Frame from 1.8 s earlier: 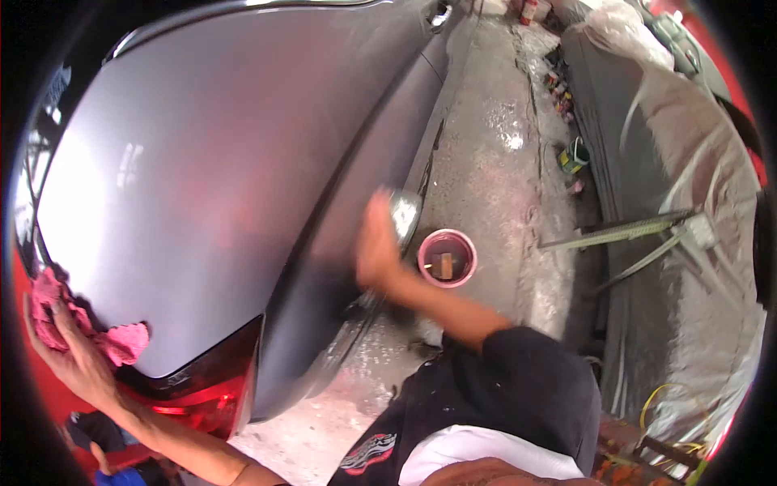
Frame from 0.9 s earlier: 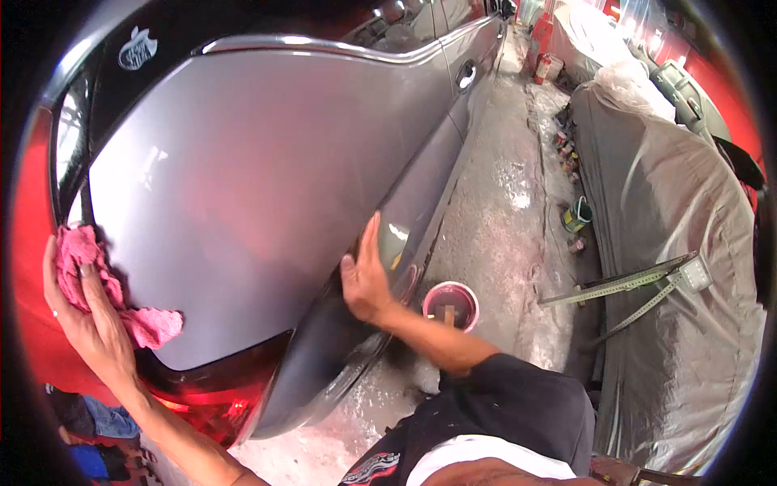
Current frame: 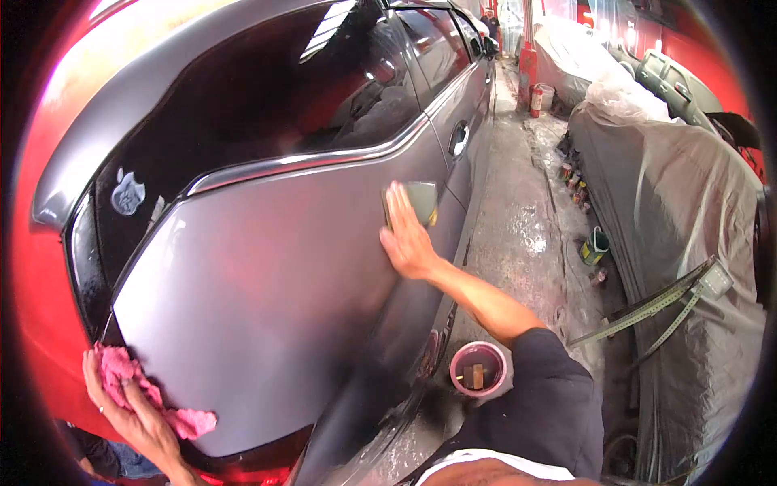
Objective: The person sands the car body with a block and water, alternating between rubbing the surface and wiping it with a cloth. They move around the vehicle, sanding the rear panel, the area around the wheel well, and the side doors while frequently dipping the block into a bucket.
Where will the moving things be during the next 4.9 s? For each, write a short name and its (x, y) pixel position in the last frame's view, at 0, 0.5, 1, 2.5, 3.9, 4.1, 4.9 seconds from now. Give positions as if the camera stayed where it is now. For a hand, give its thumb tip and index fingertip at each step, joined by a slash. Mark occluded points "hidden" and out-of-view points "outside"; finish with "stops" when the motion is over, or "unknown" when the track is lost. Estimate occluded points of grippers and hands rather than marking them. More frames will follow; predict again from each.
pink cloth: (140, 389) (140, 393) (144, 394) (113, 413) (136, 394) (138, 393) (146, 407)
gray-green sandpaper-wrapped sanding block: (415, 203) (441, 140) (449, 168) (176, 290) (446, 199) (393, 291) (439, 239)
left hand: (116, 375)/(89, 350) (114, 377)/(89, 353) (118, 377)/(91, 356) (94, 406)/(67, 388) (112, 381)/(90, 351) (116, 383)/(93, 353) (136, 388)/(85, 391)
right hand: (393, 202)/(403, 170) (414, 136)/(425, 123) (417, 158)/(431, 147) (167, 347)/(149, 285) (410, 190)/(424, 171) (376, 276)/(379, 245) (403, 239)/(416, 217)

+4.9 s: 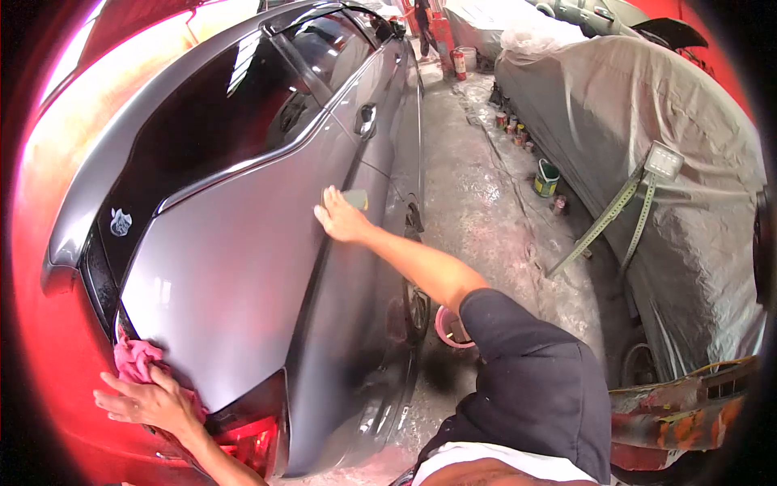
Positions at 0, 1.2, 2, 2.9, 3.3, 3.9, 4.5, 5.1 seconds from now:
pink cloth: (148, 368) (354, 141) (333, 251) (304, 408) (347, 398) (354, 391) stops
gray-green sandpaper-wrapped sanding block: (350, 200) (506, 238) (491, 278) hidden hidden (422, 222) (401, 203) (401, 266)
left hand: (140, 357)/(103, 360) (361, 147)/(355, 124) (345, 216)/(324, 230) (295, 378)/(274, 405) (343, 372)/(331, 398) (358, 368)/(349, 382) stops
right hand: (318, 208)/(329, 191) (495, 236)/(497, 236) (487, 274)/(483, 277) (457, 324)/(456, 324) (461, 325)/(457, 327) (405, 231)/(400, 218) (378, 207)/(379, 191) (393, 263)/(391, 247)

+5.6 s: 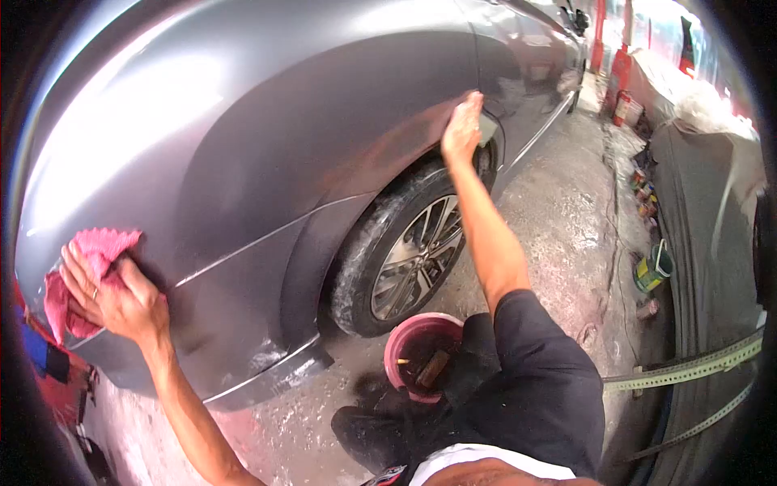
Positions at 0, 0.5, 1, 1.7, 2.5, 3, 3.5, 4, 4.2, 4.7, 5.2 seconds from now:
pink cloth: (87, 277) (91, 277) (94, 273) (373, 427) (388, 421) stops
gray-green sandpaper-wrapped sanding block: (482, 125) (473, 137) (271, 173) (382, 37) (344, 427) (46, 317) (145, 215) (118, 117) hidden hidden (54, 263)
left hand: (110, 249)/(72, 233) (111, 254)/(70, 237) (111, 264)/(72, 240) (374, 435)/(362, 425) (343, 421)/(342, 389) unknown
right hand: (453, 101)/(468, 86) (447, 107)/(461, 97) (293, 157)/(286, 119) (298, 28)/(312, 1) (313, 427)/(288, 412) (315, 113)/(335, 59) (247, 106)/(244, 45) (300, 26)/outside stops

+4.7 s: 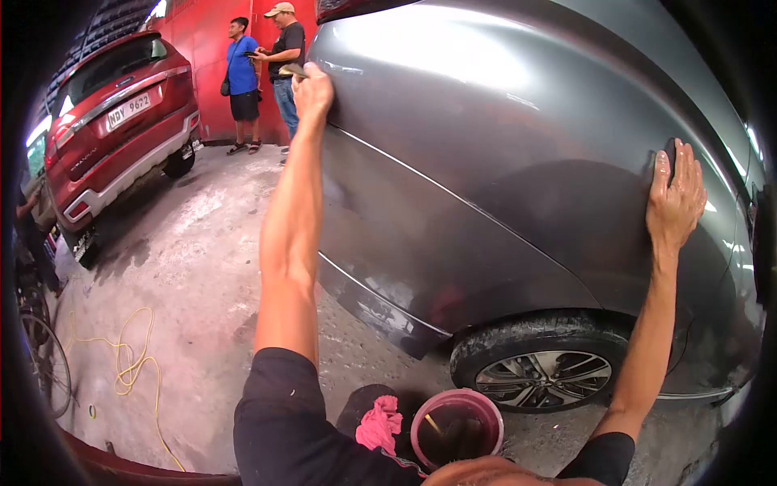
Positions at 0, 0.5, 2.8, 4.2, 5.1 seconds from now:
gray-green sandpaper-wrapped sanding block: (295, 72) (388, 69) (422, 94) (467, 143) (328, 154)
left hand: (328, 58)/(320, 67) (414, 78)/(394, 58) (425, 105)/(407, 78) (468, 162)/(442, 104) (339, 160)/(305, 140)
right hand: (663, 156)/(680, 139) (662, 156)/(681, 140) (675, 249)/(698, 234) unknown

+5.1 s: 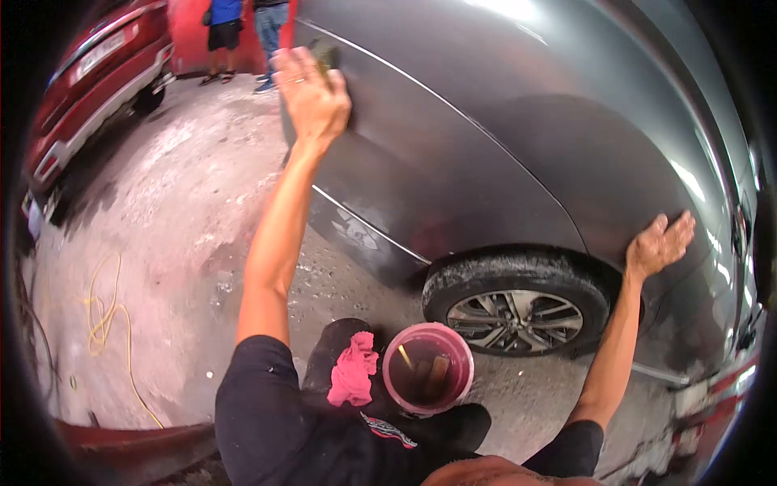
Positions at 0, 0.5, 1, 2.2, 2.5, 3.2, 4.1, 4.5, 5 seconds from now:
gray-green sandpaper-wrapped sanding block: (319, 61) (461, 170) (433, 115) (423, 365) (424, 367) (520, 234) (566, 245) (571, 222) (304, 68)
left hand: (330, 67)/(295, 45) (465, 155)/(445, 122) (442, 114)/(413, 69) (432, 368)/(438, 354) (437, 365)/(437, 367) (495, 248)/(526, 221) (532, 244)/(569, 233) (548, 235)/(587, 210) (333, 53)/(299, 59)
right hand: (662, 214)/(688, 208) (658, 216)/(689, 214) (661, 219)/(685, 212) (661, 212)/(665, 188) (659, 217)/(670, 217) (659, 215)/(684, 210) stops

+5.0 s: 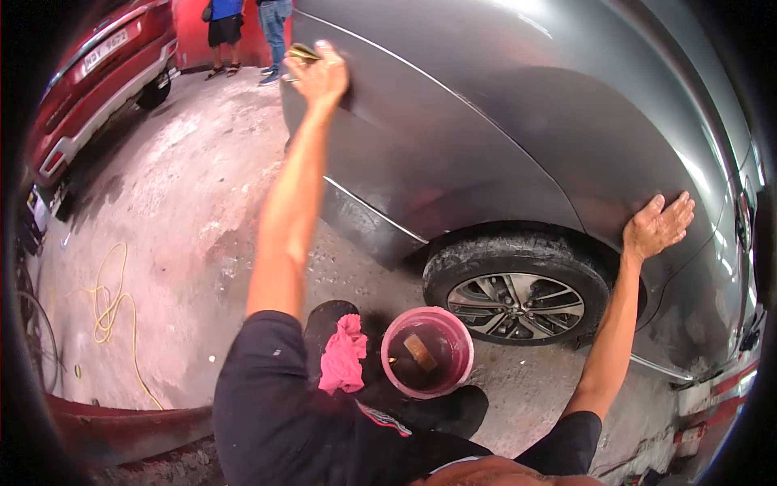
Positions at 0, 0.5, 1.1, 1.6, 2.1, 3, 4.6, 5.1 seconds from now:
gray-green sandpaper-wrapped sanding block: (305, 55) (294, 45) (396, 92) (366, 180) (391, 206) (347, 149) (357, 65) (332, 40)
left hand: (331, 40)/(300, 48) (322, 40)/(301, 43) (422, 92)/(376, 56) (382, 167)/(347, 160) (409, 193)/(369, 188) (366, 148)/(337, 119) (368, 47)/(335, 28) (358, 31)/(337, 28)

